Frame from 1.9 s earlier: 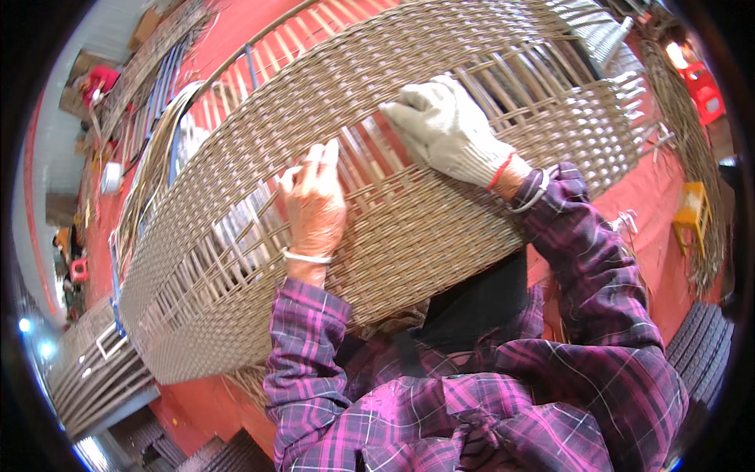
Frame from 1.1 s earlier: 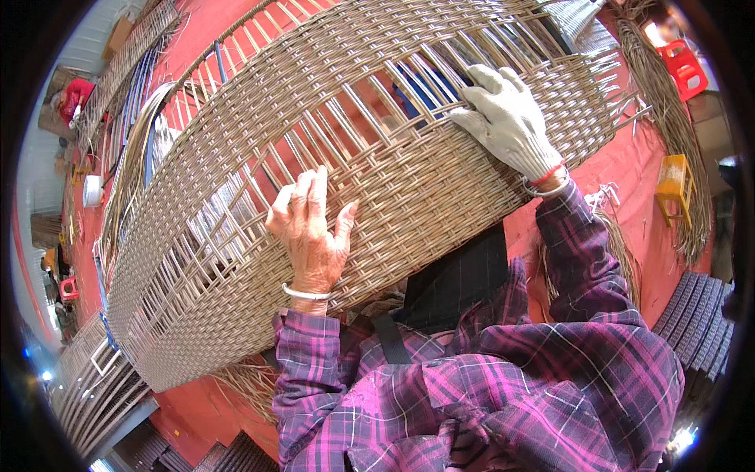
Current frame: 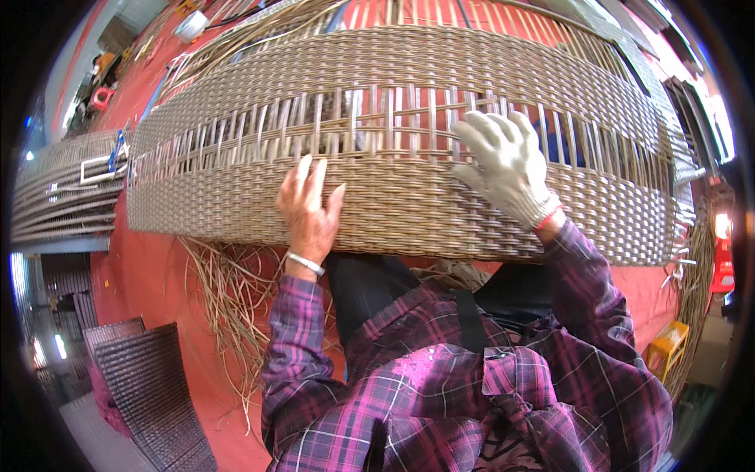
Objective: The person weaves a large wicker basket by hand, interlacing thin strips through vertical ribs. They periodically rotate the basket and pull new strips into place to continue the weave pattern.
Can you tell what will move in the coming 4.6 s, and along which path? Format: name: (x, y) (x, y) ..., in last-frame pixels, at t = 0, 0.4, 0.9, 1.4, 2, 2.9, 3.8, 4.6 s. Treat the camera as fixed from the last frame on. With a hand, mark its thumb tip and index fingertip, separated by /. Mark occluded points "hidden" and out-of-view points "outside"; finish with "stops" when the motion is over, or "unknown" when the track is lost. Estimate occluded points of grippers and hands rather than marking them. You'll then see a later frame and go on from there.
large woven wicker basket: (395, 147) (380, 145) (376, 150) (355, 146) (314, 158) (262, 196) (243, 203) (197, 225)
left hand: (340, 188)/(323, 161) (349, 147)/(340, 131) (339, 124)/(338, 113) (335, 151)/(337, 142) (377, 156)/(361, 156) (249, 217)/(245, 201) (245, 218)/(241, 207) (195, 237)/(187, 224)
right hand: (460, 167)/(465, 130) (399, 178)/(412, 151) (388, 137)/(408, 112) (397, 148)/(415, 143) (418, 145)/(440, 147) (406, 130)/(419, 106) (254, 188)/(263, 157) (217, 249)/(196, 226)

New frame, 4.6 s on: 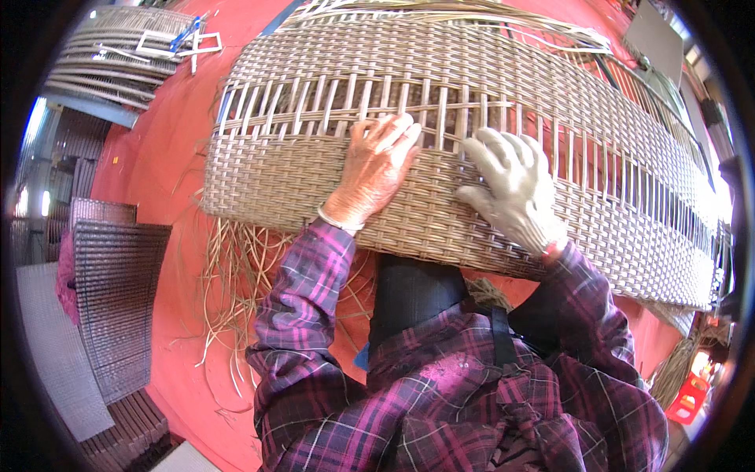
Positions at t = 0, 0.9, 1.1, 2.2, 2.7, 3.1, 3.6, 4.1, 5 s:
large woven wicker basket: (454, 142) (397, 133) (388, 128) (397, 124) (391, 123) (383, 123) (372, 124) (365, 133) (409, 138)
left hand: (417, 150)/(422, 128) (308, 136)/(316, 119) (309, 131)/(316, 114) (306, 130)/(316, 112) (307, 108)/(323, 90) (267, 108)/(272, 100) (230, 124)/(235, 114) (219, 134)/(223, 128) (267, 109)/(270, 104)
right hand: (471, 189)/(479, 146) (369, 166)/(365, 123) (354, 156)/(359, 120) (335, 143)/(348, 112) (344, 91)/(355, 79) (343, 147)/(353, 130) (348, 158)/(350, 135) (354, 173)/(356, 149) (416, 166)/(420, 128)

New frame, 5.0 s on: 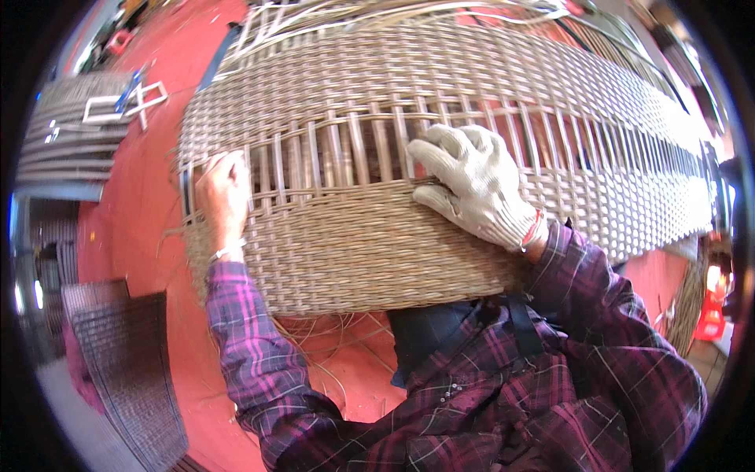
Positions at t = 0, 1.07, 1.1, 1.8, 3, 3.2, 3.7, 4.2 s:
large woven wicker basket: (407, 159) (395, 167) (396, 169) (525, 148) (596, 160) (573, 131) (574, 101) (581, 103)
left hand: (236, 160)/(237, 153) (228, 214)/(220, 198) (227, 216)/(220, 200) (332, 217)/(316, 175) (532, 110)/(529, 91) (527, 102)/(519, 83) (516, 96)/(506, 77) (514, 104)/(507, 86)
right hand: (425, 192)/(422, 149) (447, 133)/(431, 106) (445, 133)/(430, 106) (509, 204)/(520, 155) (615, 188)/(626, 169) (608, 275)/(618, 266) (559, 329)/(564, 335) (573, 337)/(571, 334)

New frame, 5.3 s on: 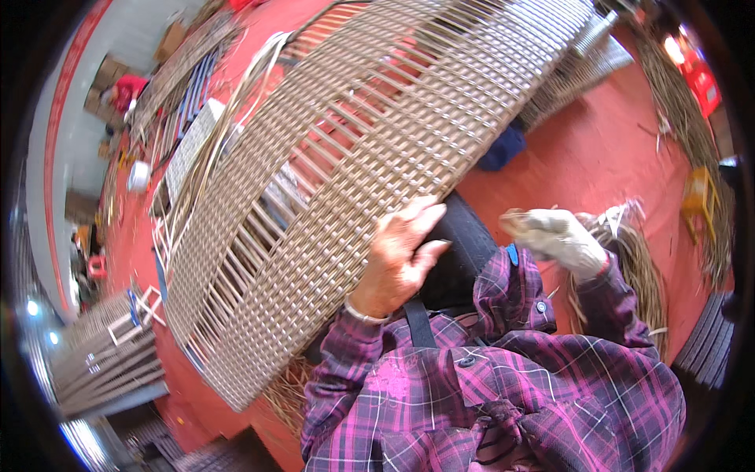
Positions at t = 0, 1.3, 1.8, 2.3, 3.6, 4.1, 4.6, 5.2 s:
bunch of long thin wicker strips: (513, 222) (271, 404) (196, 372) (252, 340) (237, 367) (236, 359) (239, 353) (255, 340)
left hand: (433, 248)/(430, 209) outside (231, 449)/(224, 441) (399, 398)/(405, 377) (268, 417)/(245, 409) (371, 452)/(374, 428) (377, 435)/(359, 407) outside
right hand: (522, 241)/(510, 235) (423, 100)/(428, 103) (328, 196)/(342, 191) (299, 269)/(305, 263) (266, 341)/(274, 334) (278, 326)/(286, 318) stops

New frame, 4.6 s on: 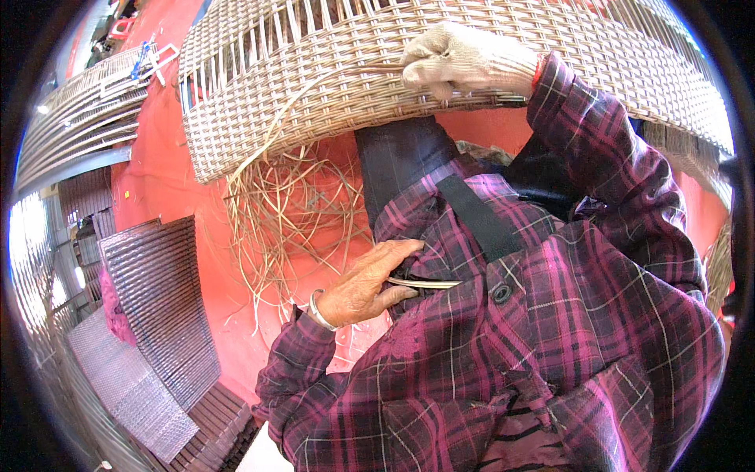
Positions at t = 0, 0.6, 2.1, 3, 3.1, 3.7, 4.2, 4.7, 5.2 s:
bunch of long thin wicker strips: (309, 90) (298, 104) (387, 125) (392, 132) (402, 119) (399, 125) (414, 117) (405, 98) (430, 92)
left hand: (409, 289)/(415, 242) (212, 346)/(214, 346) (263, 195)/(263, 193) (262, 200)/(263, 200) (240, 205)/(242, 205) (206, 244)/(205, 243) (391, 142)/(393, 133) (352, 150)/(354, 128) (392, 122)/(399, 112)
right hand: (404, 81)/(407, 83) (407, 75)/(425, 84) (535, 86)/(530, 88) (522, 101)/(516, 94) (553, 88)/(546, 83) (573, 75)/(574, 72) (428, 116)/(423, 116) (459, 82)/(457, 83) (478, 77)/(476, 75)

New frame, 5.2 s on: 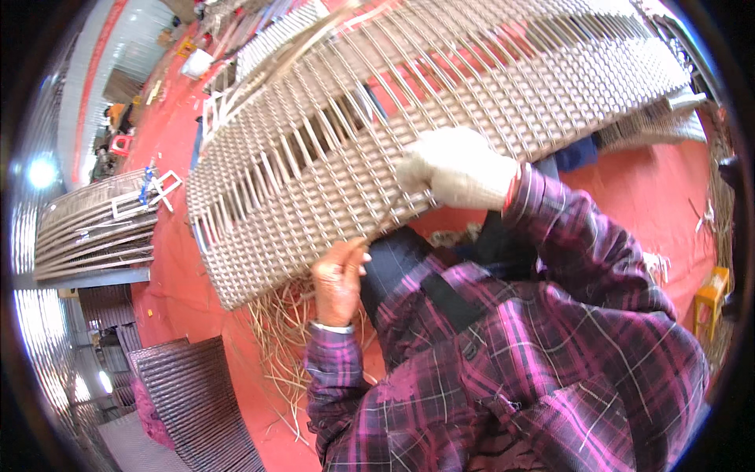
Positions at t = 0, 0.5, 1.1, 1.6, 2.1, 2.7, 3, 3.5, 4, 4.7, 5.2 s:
large woven wicker basket: (395, 124) (395, 124) (395, 124) (395, 124) (395, 124) (320, 140) (302, 142) (322, 171) (278, 203) (257, 215) (260, 216)
bunch of long thin wicker strips: (383, 215) (388, 222) (386, 238) (379, 242) (351, 254) (210, 285) (216, 272) (241, 285) (206, 262) (217, 243) (220, 242)
left hand: (364, 246)/(367, 235) (382, 228)/(389, 223) (386, 241)/(386, 236) (374, 252)/(373, 248) (344, 271)/(347, 265) (215, 290)/(213, 286) (216, 277)/(218, 276) (246, 293)/(248, 290) (206, 277)/(204, 270) (217, 251)/(219, 247) (221, 253)/(225, 251)
right hand: (413, 192)/(413, 189) (386, 211)/(369, 190) (388, 227)/(361, 194) unknown

